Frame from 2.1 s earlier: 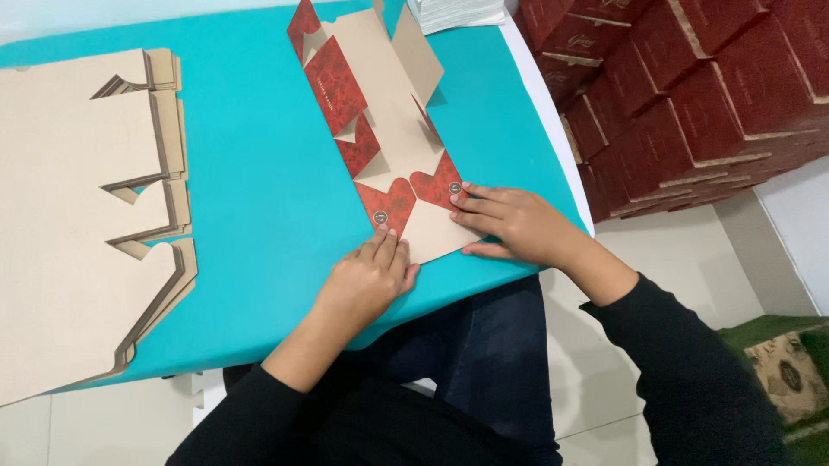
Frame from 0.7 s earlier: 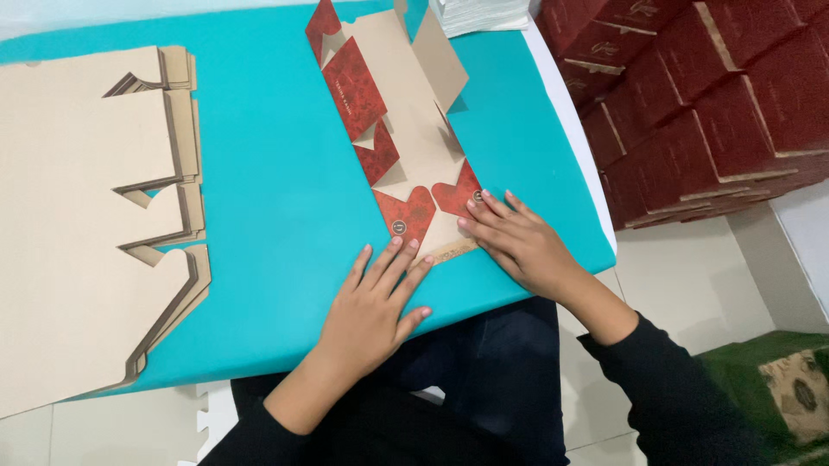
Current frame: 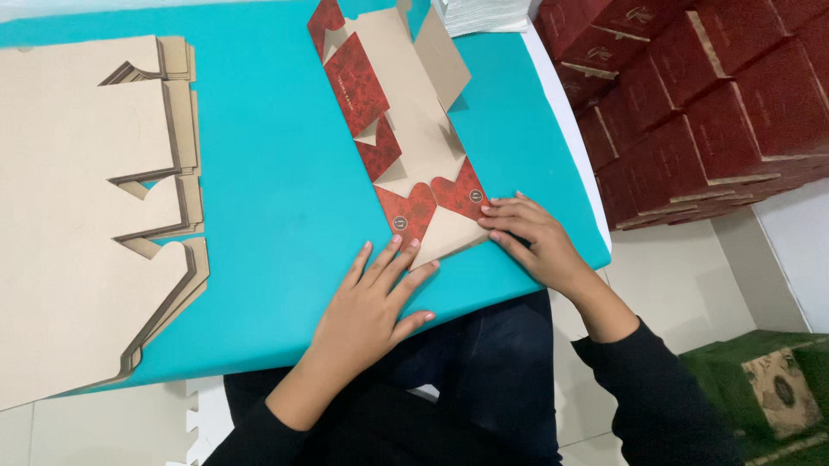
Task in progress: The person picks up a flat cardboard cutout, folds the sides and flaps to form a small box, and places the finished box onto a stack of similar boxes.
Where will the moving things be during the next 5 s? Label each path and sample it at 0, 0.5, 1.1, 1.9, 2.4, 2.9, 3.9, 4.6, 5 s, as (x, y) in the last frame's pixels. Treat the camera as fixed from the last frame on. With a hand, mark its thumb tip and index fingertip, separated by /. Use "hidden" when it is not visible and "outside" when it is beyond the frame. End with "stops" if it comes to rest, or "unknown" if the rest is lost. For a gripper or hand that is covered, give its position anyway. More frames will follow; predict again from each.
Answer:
red and tan cardboard box: (407, 132) (411, 128) (402, 105) (417, 114) (419, 117) (405, 107) (404, 106) (411, 99) (408, 99)
left hand: (435, 319)/(436, 262) (435, 316)/(432, 257) (310, 115)/(302, 73) (314, 138)/(294, 131) (325, 139)/(310, 132) (325, 136)/(310, 124) (363, 139)/(348, 130) (348, 131)/(342, 133) (341, 129)/(334, 131)
right hand: (489, 235)/(480, 225) (502, 227)/(477, 219) (550, 102)/(539, 104) (366, 149)/(355, 145) (358, 133)/(357, 136) (375, 123)/(369, 126) (377, 122)/(365, 126) (443, 118)/(441, 120) (446, 111)/(452, 112)

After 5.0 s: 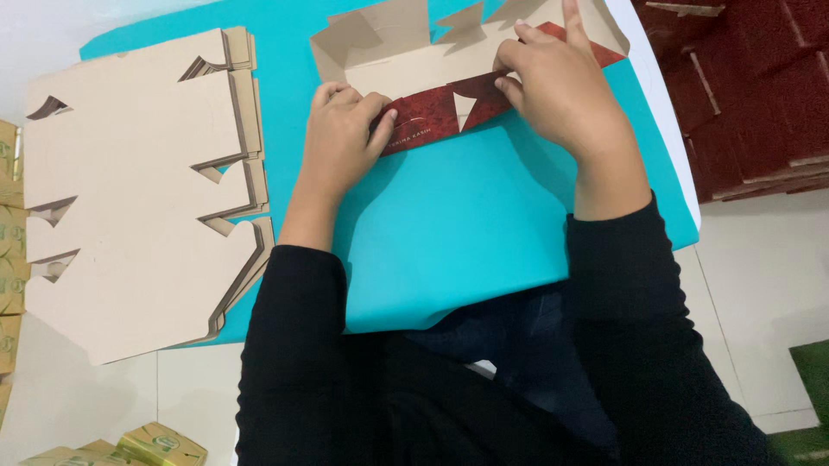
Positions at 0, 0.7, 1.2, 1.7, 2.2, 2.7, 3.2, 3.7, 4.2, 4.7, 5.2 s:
red and tan cardboard box: (460, 70) (419, 74) (413, 73) (412, 74) (402, 72) (388, 75) (396, 79) (399, 75) (398, 72) (388, 68) (410, 56)
left hand: (391, 109)/(385, 111) (396, 113)/(393, 106) (406, 127)/(399, 107) (422, 131)/(398, 125) (417, 135)/(389, 123) (412, 130)/(384, 112) (426, 136)/(388, 125) (405, 107)/(389, 117) (398, 105)/(392, 115) (274, 70)/(270, 50) (331, 88)/(325, 57)
right hand: (503, 79)/(509, 80) (439, 72)/(430, 81) (430, 92)/(424, 96) (430, 112)/(427, 113) (422, 108)/(418, 109) (405, 110)/(396, 93) (418, 97)/(424, 108) (428, 79)/(398, 71) (421, 119)/(406, 105) (440, 96)/(427, 112) (399, 159)/(393, 118)

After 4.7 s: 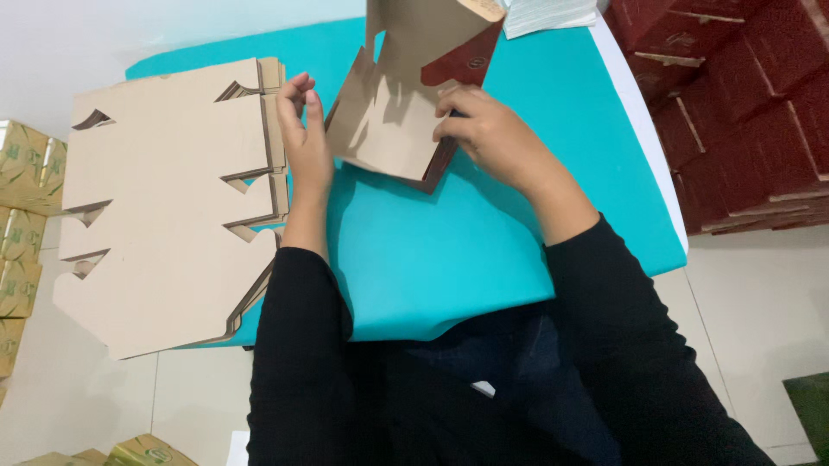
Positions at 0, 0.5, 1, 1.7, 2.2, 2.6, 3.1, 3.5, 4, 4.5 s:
red and tan cardboard box: (408, 97) (427, 88) (427, 77) (420, 75) (418, 72) (406, 78) stops
left hand: (307, 95)/(304, 78) (354, 113)/(350, 86) (390, 137)/(389, 120) (412, 129)/(398, 131) (401, 130)/(410, 128) (416, 137)/(421, 118) (416, 124)/(418, 105) (402, 133)/(399, 124) (407, 130)/(408, 123) (412, 126)/(415, 122)
right hand: (453, 123)/(440, 137) (414, 176)/(410, 140) (509, 91)/(484, 97) (488, 94)/(476, 94) (475, 89)/(466, 91) (457, 103)/(449, 100) (451, 111)/(442, 102) (447, 108)/(445, 106) (440, 115)/(429, 109) (441, 117)/(429, 110)

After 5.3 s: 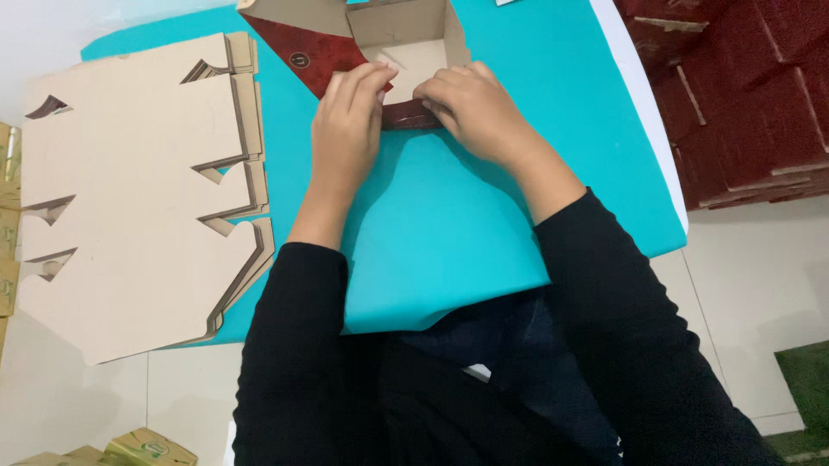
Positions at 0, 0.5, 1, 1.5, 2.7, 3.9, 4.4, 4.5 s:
red and tan cardboard box: (382, 58) (370, 65) (368, 62) (380, 66) (389, 64) (394, 61) (398, 60) (400, 60)
left hand: (380, 91)/(393, 71) (347, 105)/(329, 63) (343, 113)/(338, 110) (376, 100)/(379, 84) (381, 99)/(376, 103) (386, 97)/(386, 98) (390, 100)/(391, 98) (394, 104)/(392, 104)

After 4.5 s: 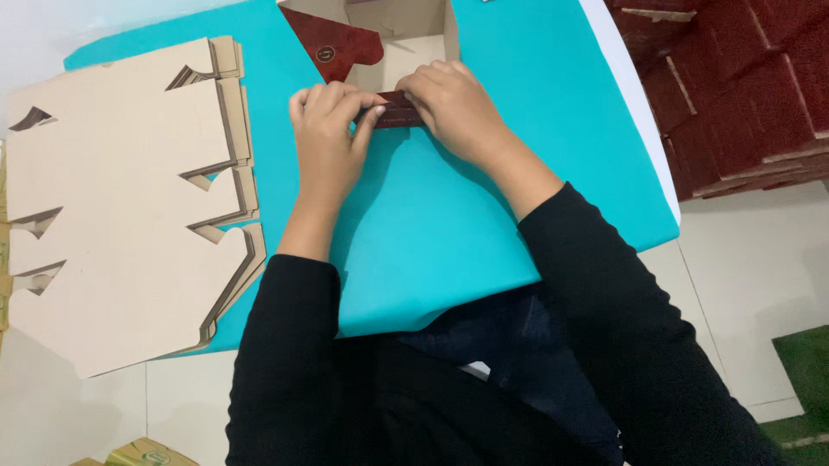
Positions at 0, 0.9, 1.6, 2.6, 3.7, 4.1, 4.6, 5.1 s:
red and tan cardboard box: (386, 60) (386, 55) (389, 53) (387, 52) (414, 63) (418, 73) stops
left hand: (381, 104)/(379, 105) (378, 98)/(378, 97) (384, 102)/(386, 99) (372, 99)/(382, 96) (377, 34)/outside (371, 73)/(342, 9) (358, 88)/(349, 16) (360, 90)/(350, 16)
right hand: (407, 97)/(403, 94) (408, 101)/(399, 96) (409, 102)/(399, 98) (405, 107)/(409, 101) (459, 9)/outside (474, 25)/outside (479, 29)/outside (476, 36)/outside

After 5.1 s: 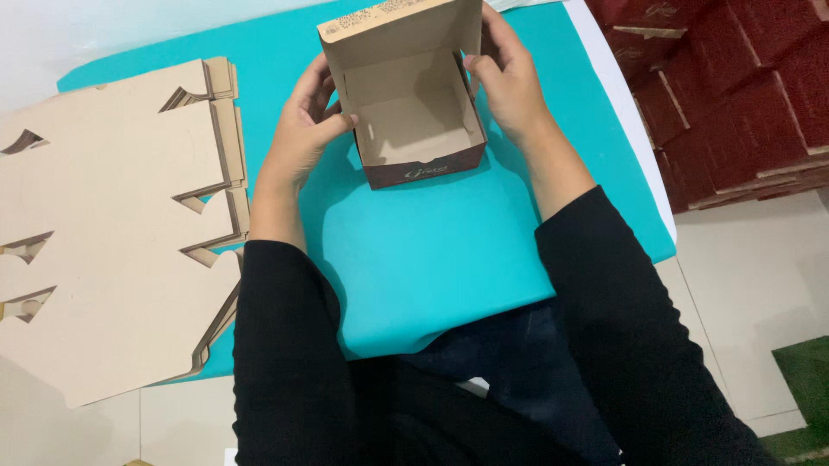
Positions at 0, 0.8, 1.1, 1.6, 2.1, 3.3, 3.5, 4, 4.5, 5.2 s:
red and tan cardboard box: (409, 98) (419, 123) stops
left hand: (355, 118)/(344, 46) (360, 133)/(355, 73) (368, 143)/(351, 80) (359, 146)/(363, 94) (362, 145)/(360, 96) (355, 146)/(354, 96) (358, 146)/(356, 96) (358, 147)/(359, 98) (346, 141)/(362, 99) (363, 147)/(361, 99)
right hand: (470, 62)/(465, 2) (477, 116)/(462, 59) (468, 129)/(462, 73) (476, 130)/(476, 83) (472, 135)/(473, 95) (485, 133)/(481, 105) (494, 134)/(483, 107) (480, 142)/(473, 107) (481, 138)/(474, 96) (499, 138)/(481, 106)

